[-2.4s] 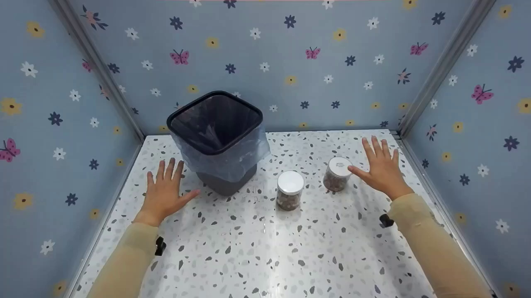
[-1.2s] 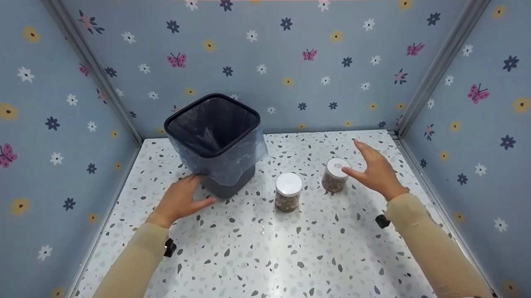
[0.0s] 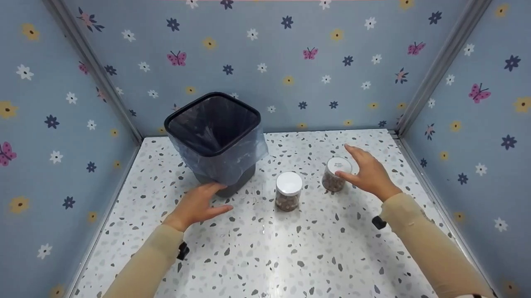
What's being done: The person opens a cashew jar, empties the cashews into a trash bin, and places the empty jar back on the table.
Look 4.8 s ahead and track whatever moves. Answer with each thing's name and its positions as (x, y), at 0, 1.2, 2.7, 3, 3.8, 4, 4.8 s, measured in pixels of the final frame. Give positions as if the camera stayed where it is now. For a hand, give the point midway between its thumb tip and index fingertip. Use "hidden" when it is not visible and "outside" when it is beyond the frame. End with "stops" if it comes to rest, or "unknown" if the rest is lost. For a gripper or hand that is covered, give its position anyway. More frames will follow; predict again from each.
left hand: (224, 193) (238, 195) (252, 191) (255, 190) (258, 191) (259, 191) (263, 191)
right hand: (335, 156) (328, 160) (320, 166) (320, 166) (315, 170) (314, 171) (307, 172)

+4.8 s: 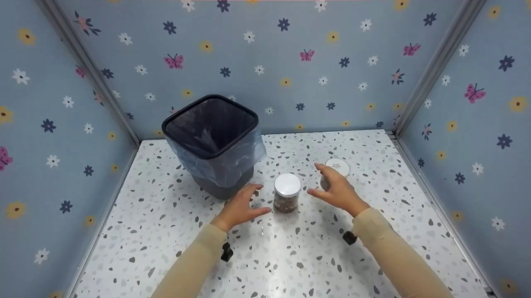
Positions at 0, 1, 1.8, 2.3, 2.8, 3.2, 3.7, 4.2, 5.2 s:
left hand: (262, 193) (262, 195) (262, 196) (264, 196) (267, 195) (269, 195) (272, 193) (275, 193) (281, 194)
right hand: (305, 173) (292, 180) (286, 181) (283, 180) (281, 181) (284, 182) stops

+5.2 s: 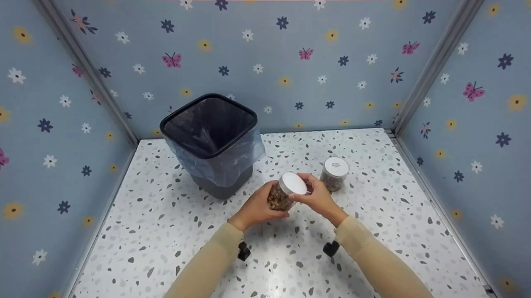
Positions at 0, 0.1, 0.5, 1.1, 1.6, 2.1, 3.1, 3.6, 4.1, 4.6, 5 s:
clear cashew jar: (283, 195) (283, 195) (282, 195) (281, 199) (281, 200) (282, 201) (282, 201) (282, 203) (282, 205) stops
white jar lid: (294, 184) (294, 184) (293, 185) (292, 188) (293, 191) (294, 194) (296, 194) (296, 195) (295, 196) (296, 200) (295, 204)
left hand: (280, 193) (280, 193) (279, 195) (277, 197) (275, 199) (275, 199) (277, 201) (277, 203) (279, 206) (277, 208) (275, 211)
right hand: (287, 182) (286, 181) (286, 181) (284, 180) (283, 185) (283, 190) (284, 191) (284, 193) (284, 191) (283, 197) (283, 201)

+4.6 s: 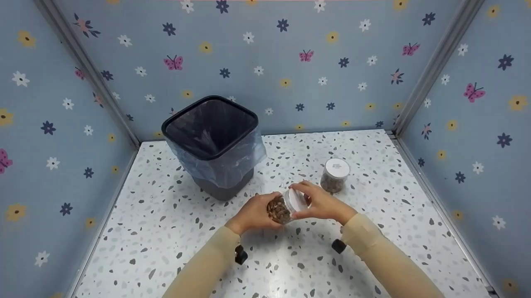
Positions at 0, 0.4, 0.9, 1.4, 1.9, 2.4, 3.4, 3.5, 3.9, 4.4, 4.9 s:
right hand: (284, 198) (285, 202) (282, 196) (286, 184) (286, 189) (285, 192) (285, 198) (284, 195) (286, 188) (285, 192) (285, 196)

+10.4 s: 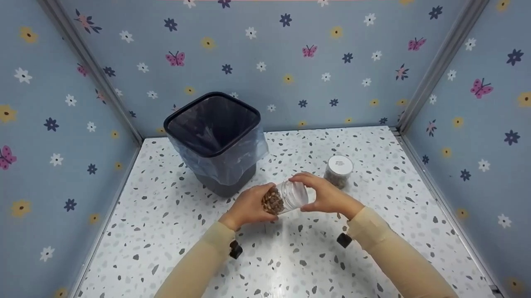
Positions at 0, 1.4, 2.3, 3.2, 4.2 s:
white jar lid: (300, 194) (311, 192) (310, 197) (312, 201) (313, 206)
left hand: (272, 200) (270, 200) (268, 198) (264, 197) (262, 195)
right hand: (290, 192) (300, 189) (301, 194) (305, 196) (307, 202)

